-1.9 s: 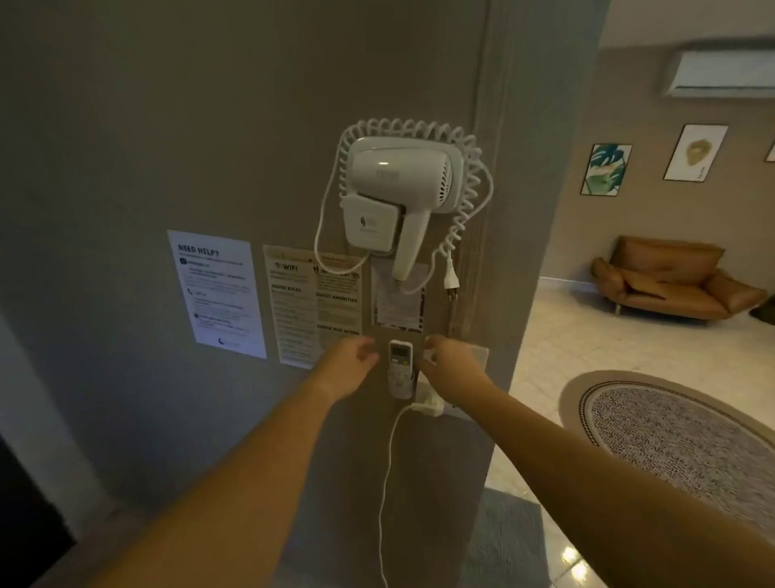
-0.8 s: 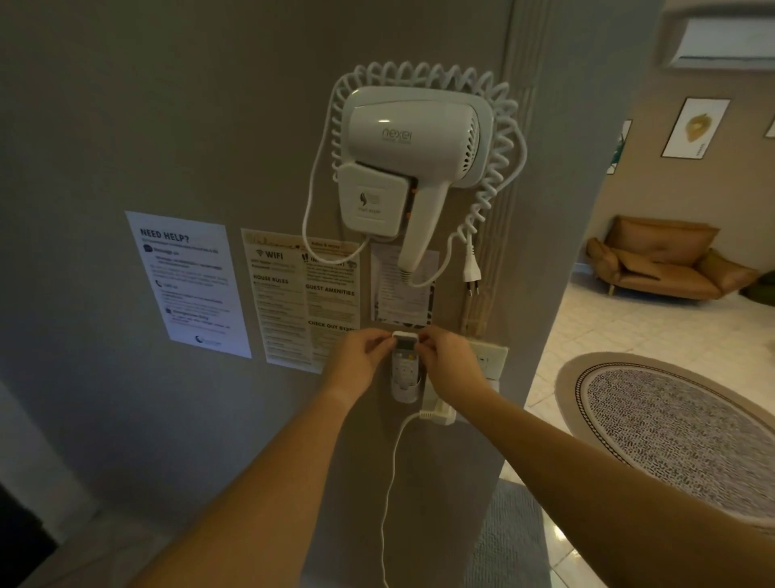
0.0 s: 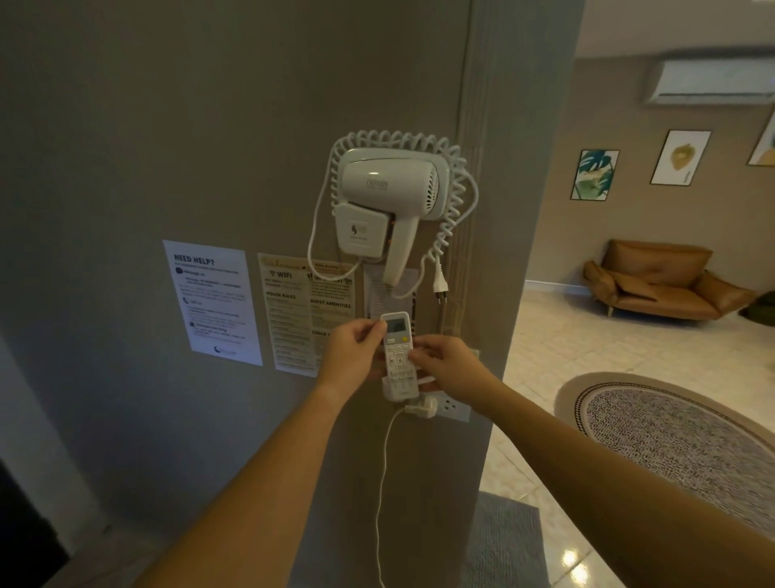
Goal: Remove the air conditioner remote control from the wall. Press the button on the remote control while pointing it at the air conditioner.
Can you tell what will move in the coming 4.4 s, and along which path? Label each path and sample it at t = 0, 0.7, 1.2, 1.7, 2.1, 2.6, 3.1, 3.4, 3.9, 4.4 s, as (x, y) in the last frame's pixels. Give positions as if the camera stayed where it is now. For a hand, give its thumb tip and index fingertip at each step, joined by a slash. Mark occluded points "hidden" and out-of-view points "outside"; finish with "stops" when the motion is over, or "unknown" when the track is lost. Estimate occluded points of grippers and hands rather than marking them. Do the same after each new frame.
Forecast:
white air conditioner remote control: (398, 355) (523, 340) outside outside outside outside outside outside outside outside
left hand: (382, 325)/(388, 332) (502, 328)/(504, 321) outside outside outside outside outside outside outside outside
right hand: (412, 354)/(402, 349) (542, 340)/(525, 331) outside outside outside outside outside outside outside outside

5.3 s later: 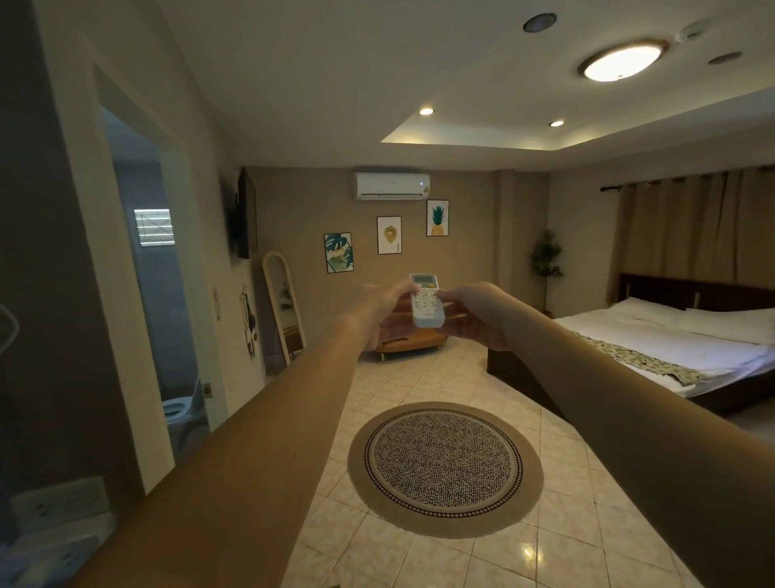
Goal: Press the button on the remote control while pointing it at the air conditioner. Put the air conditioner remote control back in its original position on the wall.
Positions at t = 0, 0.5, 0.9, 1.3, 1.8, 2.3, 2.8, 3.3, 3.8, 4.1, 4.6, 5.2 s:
white air conditioner remote control: (426, 301) (426, 304) (428, 310) (430, 307) (433, 304) (435, 312) (452, 319) (447, 330) (358, 338) (264, 355) (80, 404) outside
left hand: (420, 290)/(420, 299) (418, 292)/(420, 300) (419, 305)/(418, 300) (420, 304)/(421, 292) (424, 300)/(424, 287) (426, 307)/(425, 296) (443, 315)/(441, 300) (437, 326)/(435, 309) (345, 334)/(348, 315) (248, 350)/(256, 331) (56, 396)/(74, 379) outside
right hand: (436, 298)/(432, 308) (435, 301)/(433, 310) (440, 310)/(435, 308) (443, 307)/(437, 301) (446, 304)/(439, 297) (448, 312)/(441, 304) (469, 319)/(462, 311) (465, 331)/(454, 321) (378, 340)/(366, 332) (283, 356)/(274, 341) (101, 404)/(100, 386) outside

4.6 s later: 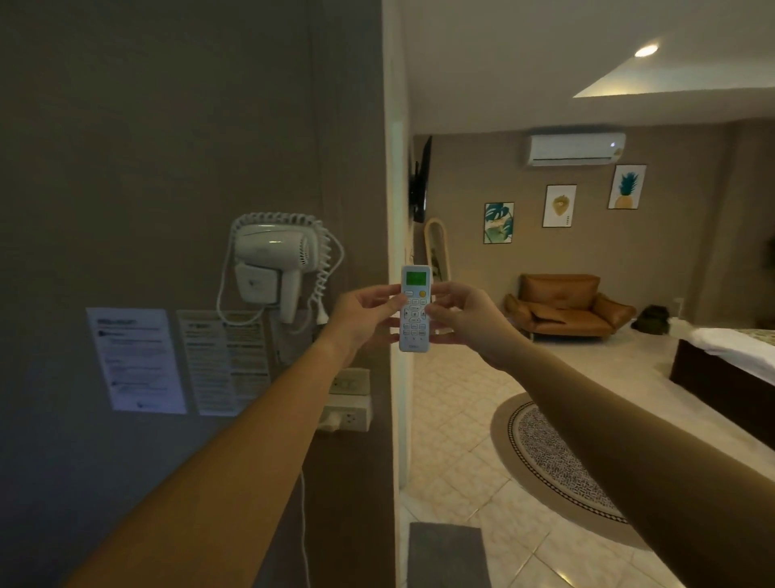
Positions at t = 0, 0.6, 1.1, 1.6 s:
white air conditioner remote control: (414, 308) (321, 338) (303, 373) (296, 384)
left hand: (405, 299)/(407, 290) (311, 330)/(313, 320) (290, 369)/(294, 360) (288, 378)/(291, 367)
right hand: (429, 310)/(424, 298) (331, 333)/(331, 322) (311, 368)/(311, 357) (306, 378)/(304, 369)

